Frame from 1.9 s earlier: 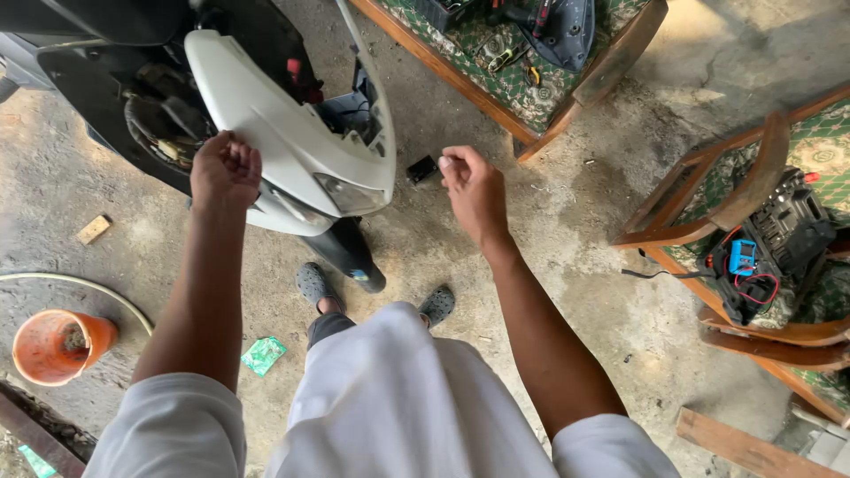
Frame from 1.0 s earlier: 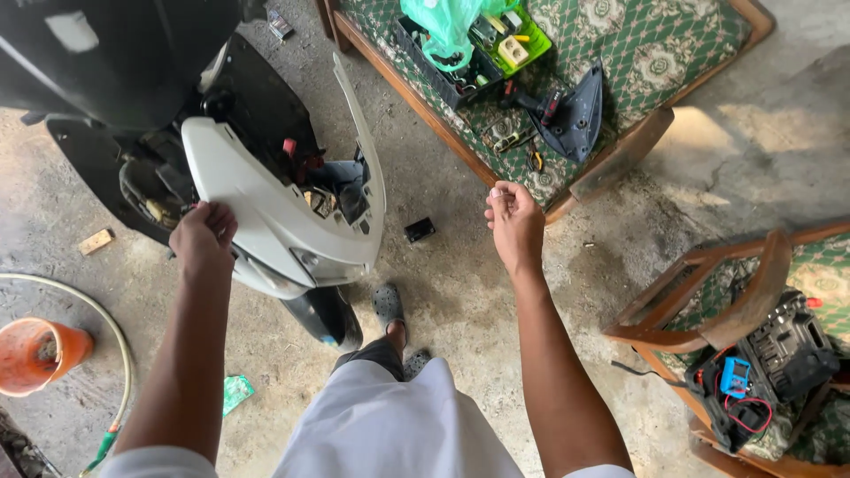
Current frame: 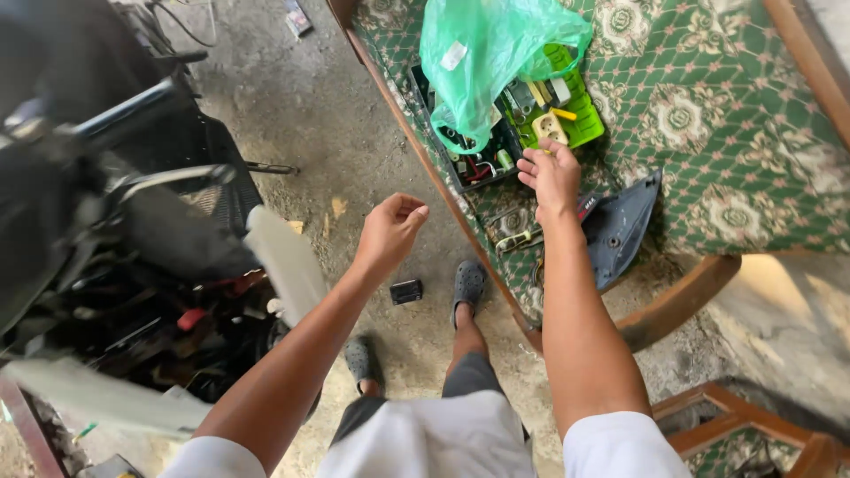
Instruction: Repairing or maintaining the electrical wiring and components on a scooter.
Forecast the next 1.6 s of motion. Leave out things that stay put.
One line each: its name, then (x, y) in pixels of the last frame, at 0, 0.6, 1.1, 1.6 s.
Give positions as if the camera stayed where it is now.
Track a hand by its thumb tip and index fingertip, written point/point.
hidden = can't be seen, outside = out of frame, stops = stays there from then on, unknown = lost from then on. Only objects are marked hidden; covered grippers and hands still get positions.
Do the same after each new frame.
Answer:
green plastic bag: (491, 50) (469, 92) (477, 93) (478, 95)
left hand: (425, 209)/(420, 207) (431, 165)/(426, 167) (428, 159)/(420, 149) (449, 110)/(442, 94)
right hand: (538, 151)/(541, 140) (456, 120)/(456, 124) (473, 82)/(475, 90) (479, 169)/(477, 171)

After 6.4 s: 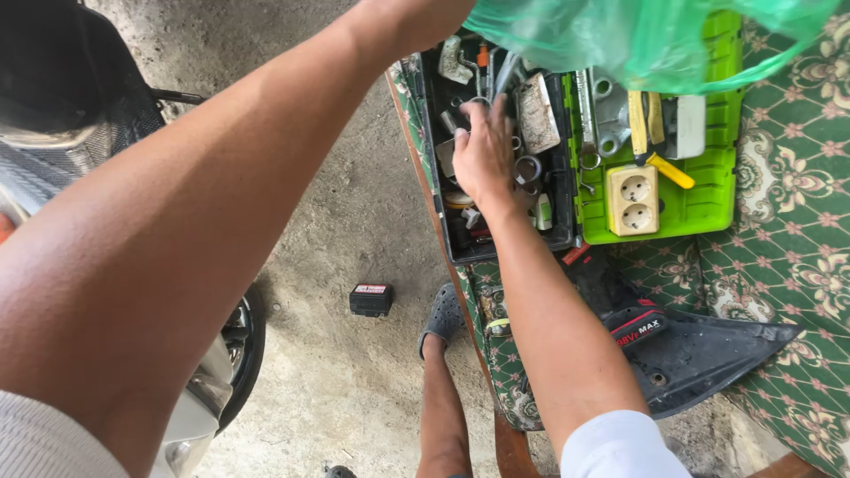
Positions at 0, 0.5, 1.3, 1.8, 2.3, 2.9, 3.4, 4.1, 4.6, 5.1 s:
green plastic bag: hidden hidden (611, 36) outside stops
small steel socket: hidden hidden hidden (469, 122) (434, 134) (303, 144) hidden hidden hidden hidden
right hand: (465, 129)/(471, 107) (522, 83)/(515, 86) (523, 69)/(523, 91) (465, 137)/(475, 118) (428, 160)/(441, 122) (387, 176)/(342, 115) unknown

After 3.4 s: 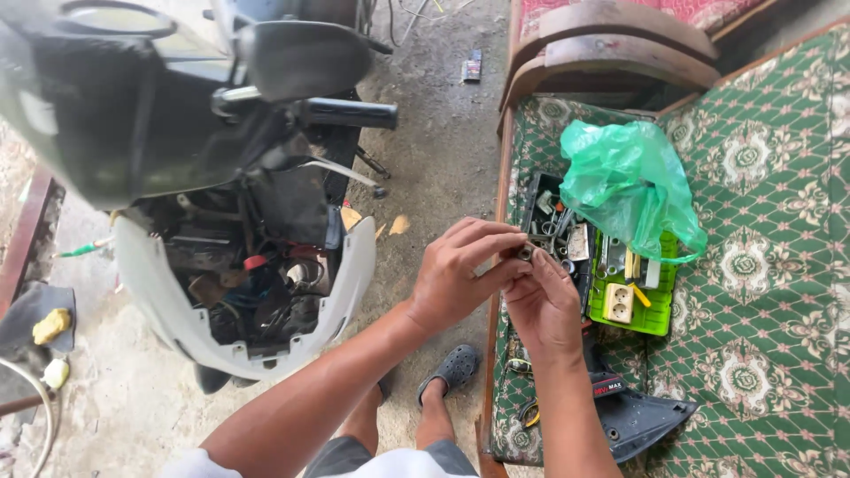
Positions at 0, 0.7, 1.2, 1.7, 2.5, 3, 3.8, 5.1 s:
small steel socket: (526, 251) (260, 321) (146, 285) (95, 269) (107, 266) (123, 260) (128, 255) (143, 251)
left hand: (520, 266)/(523, 236) (238, 348)/(227, 323) (131, 310)/(117, 285) (80, 294)/(77, 259) (100, 288)/(98, 253) (120, 281)/(117, 246) (126, 277)/(125, 240) (137, 275)/(133, 237)
right hand: (542, 255)/(526, 243) (301, 302)/(278, 306) (173, 273)/(172, 283) (125, 255)/(119, 268) (122, 261)/(128, 263) (136, 257)/(139, 255) (140, 254)/(142, 253) (161, 252)/(160, 251)

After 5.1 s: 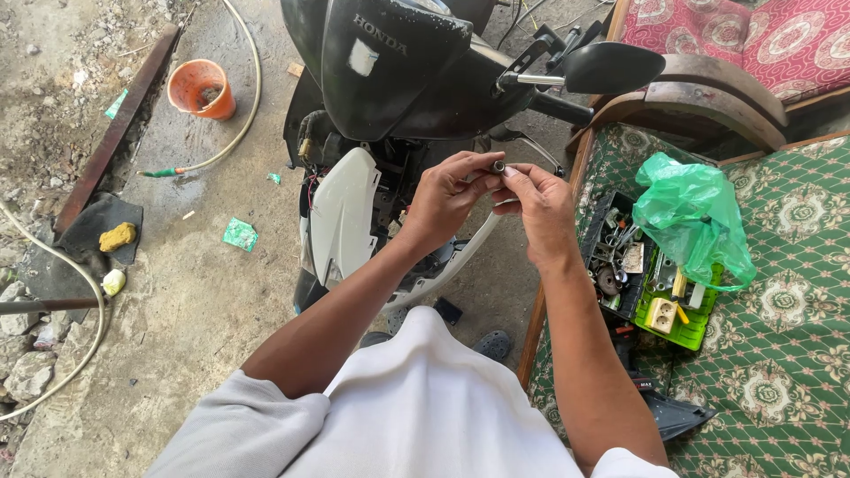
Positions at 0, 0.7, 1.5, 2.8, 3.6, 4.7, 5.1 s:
small steel socket: (499, 166) (525, 183) (642, 259) (602, 276) (603, 259) (628, 251) (602, 253)
small brass-colored bit: hidden hidden hidden hidden (612, 271) (634, 260) (611, 258)
left hand: (495, 180)/(505, 155) (522, 194)/(529, 174) (642, 265)/(644, 253) (601, 280)/(602, 273) (602, 258)/(602, 255) (625, 257)/(631, 240) (598, 259)/(610, 236)
right hand: (511, 170)/(495, 170) (537, 188)/(530, 178) (634, 279)/(631, 267) (546, 314)/(553, 317) (614, 278)/(617, 271) (645, 271)/(638, 254) (620, 271)/(621, 250)

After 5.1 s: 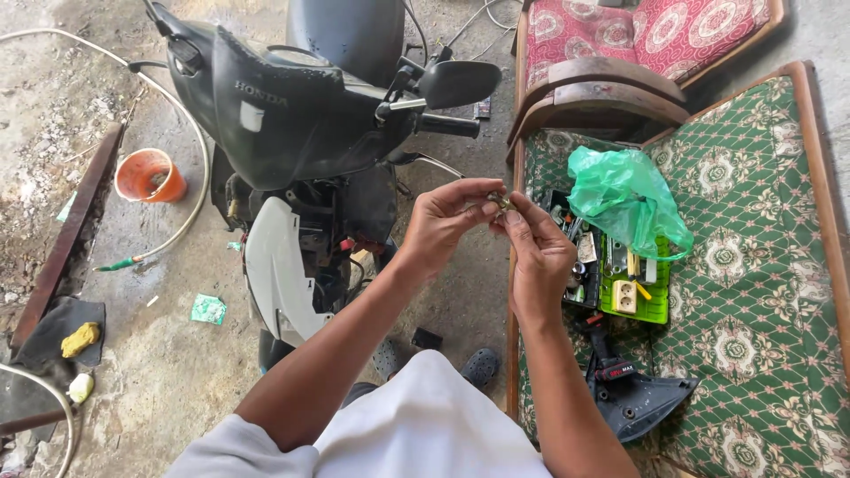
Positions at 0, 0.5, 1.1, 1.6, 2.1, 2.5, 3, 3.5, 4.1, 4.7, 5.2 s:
green plastic bag: (624, 197) (624, 197) (624, 197) (624, 197) (624, 197) (624, 197) (624, 197) (624, 197) (624, 197) (624, 197) (631, 214)
small steel socket: (494, 200) (476, 205) (479, 216) (473, 222) (469, 226) (463, 225) (457, 203) (498, 226) (590, 244) (561, 242) (553, 245)
small brass-colored bit: (506, 204) (490, 211) (497, 220) (484, 221) (481, 225) (476, 222) (484, 212) (559, 241) (622, 265) (565, 288) hidden
left hand: (490, 206)/(498, 183) (472, 213)/(476, 179) (482, 226)/(472, 198) (478, 230)/(470, 203) (473, 232)/(471, 202) (467, 234)/(464, 203) (458, 214)/(461, 191) (491, 229)/(498, 210) (587, 246)/(586, 235) (562, 245)/(561, 239) (556, 247)/(554, 240)
right hand: (516, 214)/(514, 195) (499, 223)/(501, 205) (509, 232)/(506, 214) (492, 227)/(494, 207) (482, 231)/(487, 213) (480, 229)/(482, 212) (491, 215)/(488, 201) (496, 237)/(525, 218) (621, 268)/(623, 265) (571, 290)/(569, 290) (578, 229)/(583, 238)

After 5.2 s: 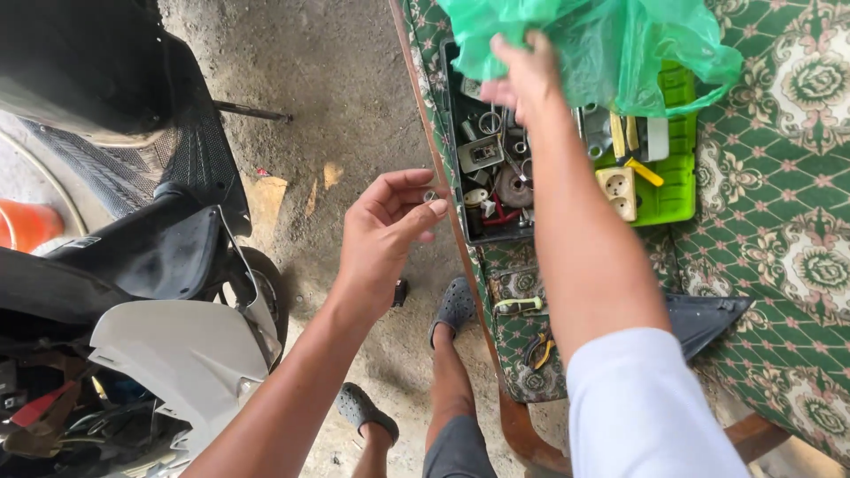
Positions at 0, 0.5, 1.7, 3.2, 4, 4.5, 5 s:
green plastic bag: (598, 46) hidden (575, 18) (575, 18) (575, 18) (502, 12) (472, 33)
small steel socket: (430, 198) (429, 181) (465, 212) (484, 202) (446, 204) hidden hidden
yellow-handled screwdriver: (643, 171) (643, 171) (643, 171) (715, 98) (705, 73) (337, 18) (607, 259)
left hand: (437, 205)/(429, 177) (434, 189)/(427, 160) (471, 220)/(471, 197) (489, 210)/(484, 179) (451, 213)/(448, 184) (445, 219)/(445, 202) (515, 203)/(513, 188)

